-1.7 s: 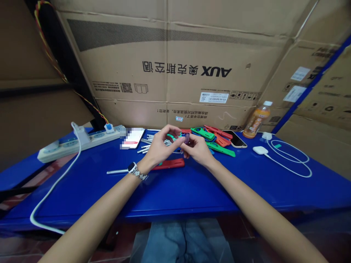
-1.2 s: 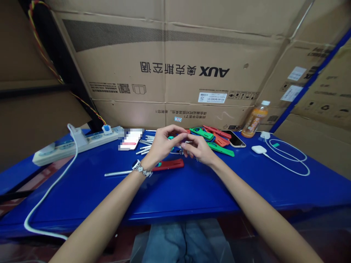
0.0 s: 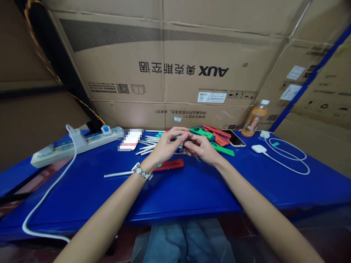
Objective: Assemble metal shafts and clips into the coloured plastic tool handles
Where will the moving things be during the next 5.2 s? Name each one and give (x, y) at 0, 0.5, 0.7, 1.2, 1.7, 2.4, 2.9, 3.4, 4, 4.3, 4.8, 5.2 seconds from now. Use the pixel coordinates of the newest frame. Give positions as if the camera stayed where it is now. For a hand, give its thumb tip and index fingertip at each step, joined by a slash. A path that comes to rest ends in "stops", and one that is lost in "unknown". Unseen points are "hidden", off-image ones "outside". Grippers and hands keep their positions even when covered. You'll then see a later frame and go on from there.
left hand: (189, 135)/(191, 138) (188, 135)/(189, 138) (190, 135)/(189, 134) (190, 134)/(188, 133) (183, 135)/(186, 133) (185, 167)/(182, 166) (184, 166)/(179, 166) (183, 166)/(179, 165) (183, 166)/(180, 163) (183, 167)/(181, 162) (182, 166)/(180, 153) (153, 173)/(156, 162)
right hand: (182, 144)/(182, 144) (181, 143)/(181, 143) (179, 143)/(184, 143) (179, 144)/(184, 143) (182, 141)/(187, 141) (181, 134)/(179, 137) (181, 134)/(180, 137) (178, 135)/(179, 137) (180, 135)/(189, 137) (181, 136)/(179, 137) (185, 134)/(185, 137) (188, 132)/(188, 138)

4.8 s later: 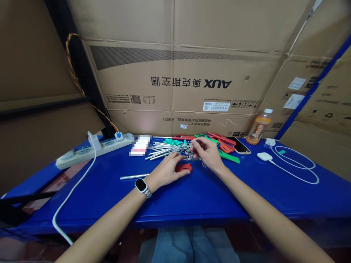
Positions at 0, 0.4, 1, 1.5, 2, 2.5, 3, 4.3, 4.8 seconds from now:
screwdriver with clear purple handle: (191, 152) (198, 153) (194, 180) stops
red handle with metal shaft: (169, 171) (171, 172) (166, 157) (173, 144) (163, 148) (169, 151) (171, 156) (172, 160) (174, 157)
small teal plastic collar: hidden (177, 156) (177, 156) (177, 156) (183, 151) (188, 147) (194, 143) (192, 149) (186, 150)
left hand: (189, 171)/(187, 159) (162, 177)/(164, 166) (160, 160)/(159, 160) (168, 144)/(167, 137) (164, 133)/(163, 142) (174, 153)/(170, 156) (173, 159)/(168, 162) (174, 162)/(171, 165) (179, 161)/(175, 159)
right hand: (193, 141)/(192, 144) (195, 140)/(194, 144) (181, 172)/(184, 170) (181, 153)/(181, 149) (175, 154)/(169, 153) (178, 154)/(179, 154) (195, 141)/(194, 142) (191, 147)/(196, 149) (183, 150)/(185, 150)

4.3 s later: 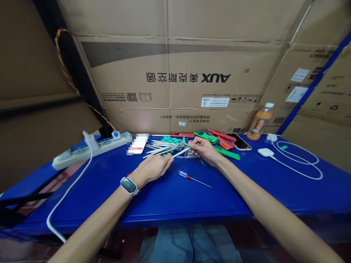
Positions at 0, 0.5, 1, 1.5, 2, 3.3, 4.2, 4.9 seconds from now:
red handle with metal shaft: (169, 158) (172, 155) (176, 153) (178, 151) (180, 151) (178, 126) hidden (176, 135)
red handle with metal shaft: (177, 135) (177, 135) (177, 135) (177, 135) (177, 135) (177, 135) (170, 130) (177, 137)
small teal plastic collar: (190, 147) (183, 148) (183, 149) (182, 150) (183, 149) (174, 125) hidden hidden
left hand: (172, 160)/(169, 164) (177, 159)/(173, 157) (180, 164)/(180, 142) (173, 160)/(167, 157) (177, 160)/(170, 159) (165, 136)/(169, 137) (159, 128)/(162, 130) (161, 127)/(158, 120)
right hand: (189, 145)/(194, 146) (180, 148)/(183, 147) (173, 157)/(175, 154) (182, 148)/(184, 148) (179, 147)/(184, 149) (192, 129)/(187, 126) (177, 132)/(176, 132) (176, 141)/(175, 147)

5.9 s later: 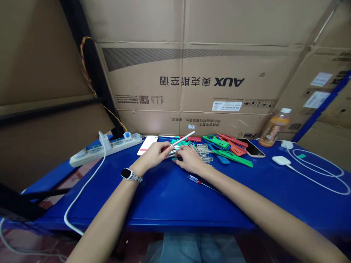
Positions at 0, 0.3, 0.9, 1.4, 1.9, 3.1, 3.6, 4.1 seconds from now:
red handle with metal shaft: (170, 148) (174, 153) (178, 154) (177, 158) (178, 159) (181, 158) (179, 158) (187, 153)
small teal plastic collar: (175, 159) (185, 155) (207, 146) (205, 152) (205, 154) (191, 157) (193, 153) (194, 150)
left hand: (175, 147)/(169, 155) (179, 153)/(173, 160) (182, 157)/(175, 165) (183, 160)/(175, 166) (184, 161)/(177, 167) (187, 160)/(187, 157) (185, 162)/(192, 147) (184, 157)/(179, 163)
right hand: (174, 161)/(175, 159) (190, 152)/(192, 152) (208, 144)/(206, 144) (205, 151)/(204, 152) (204, 152)/(205, 153) (193, 156)/(193, 156) (179, 161)/(184, 162) (196, 147)/(197, 148)

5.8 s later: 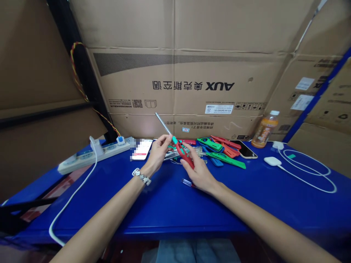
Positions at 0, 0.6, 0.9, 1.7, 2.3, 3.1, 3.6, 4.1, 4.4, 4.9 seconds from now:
red handle with metal shaft: (180, 148) (181, 138) stops
green plastic handle half: (210, 145) (210, 145) (210, 145) (210, 145) (210, 145) (212, 139) (180, 166) (180, 172) stops
green plastic handle half: (210, 143) (210, 143) (210, 143) (210, 143) (210, 143) (212, 137) (180, 164) (179, 163) (180, 154) (180, 164)
left hand: (174, 136)/(175, 142) (164, 139)/(169, 136) (168, 142)/(172, 141) (189, 166)/(190, 164) (198, 159)/(196, 160) (202, 140)/(205, 132) (178, 169)/(178, 162) (177, 164)/(177, 163) (170, 152)/(167, 161) (171, 160)/(164, 167)
right hand: (182, 161)/(181, 144) (188, 141)/(187, 137) (186, 141)/(184, 136) (200, 158)/(198, 158) (215, 151)/(214, 149) (213, 144)/(215, 142) (184, 172)/(183, 166) (187, 165)/(182, 160) (189, 165)/(191, 158) (188, 170)/(188, 169)

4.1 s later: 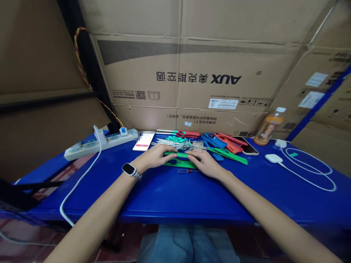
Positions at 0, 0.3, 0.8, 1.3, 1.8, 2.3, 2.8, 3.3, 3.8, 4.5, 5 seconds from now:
green plastic handle half: (180, 155) (181, 147) (180, 156) (186, 151) (188, 143) (189, 143) (189, 143) (188, 139) hidden hidden hidden
left hand: (178, 155)/(177, 155) (171, 144)/(168, 153) (172, 152)/(165, 159) (174, 162)/(170, 164) (170, 151)/(170, 148) (171, 150)/(171, 149) (171, 148)/(170, 150) (170, 145)/(173, 144) (174, 140)/(179, 134) (176, 145)/(178, 142) (174, 149)/(175, 147)
right hand: (188, 157)/(183, 153) (189, 158)/(192, 151) (188, 162)/(188, 162) (192, 148)/(191, 150) (195, 142)/(193, 144) (182, 164)/(180, 153) (187, 154)/(186, 148) (192, 143)/(191, 141) (189, 147)/(189, 142) (190, 142)/(188, 142) (185, 149)/(183, 147)

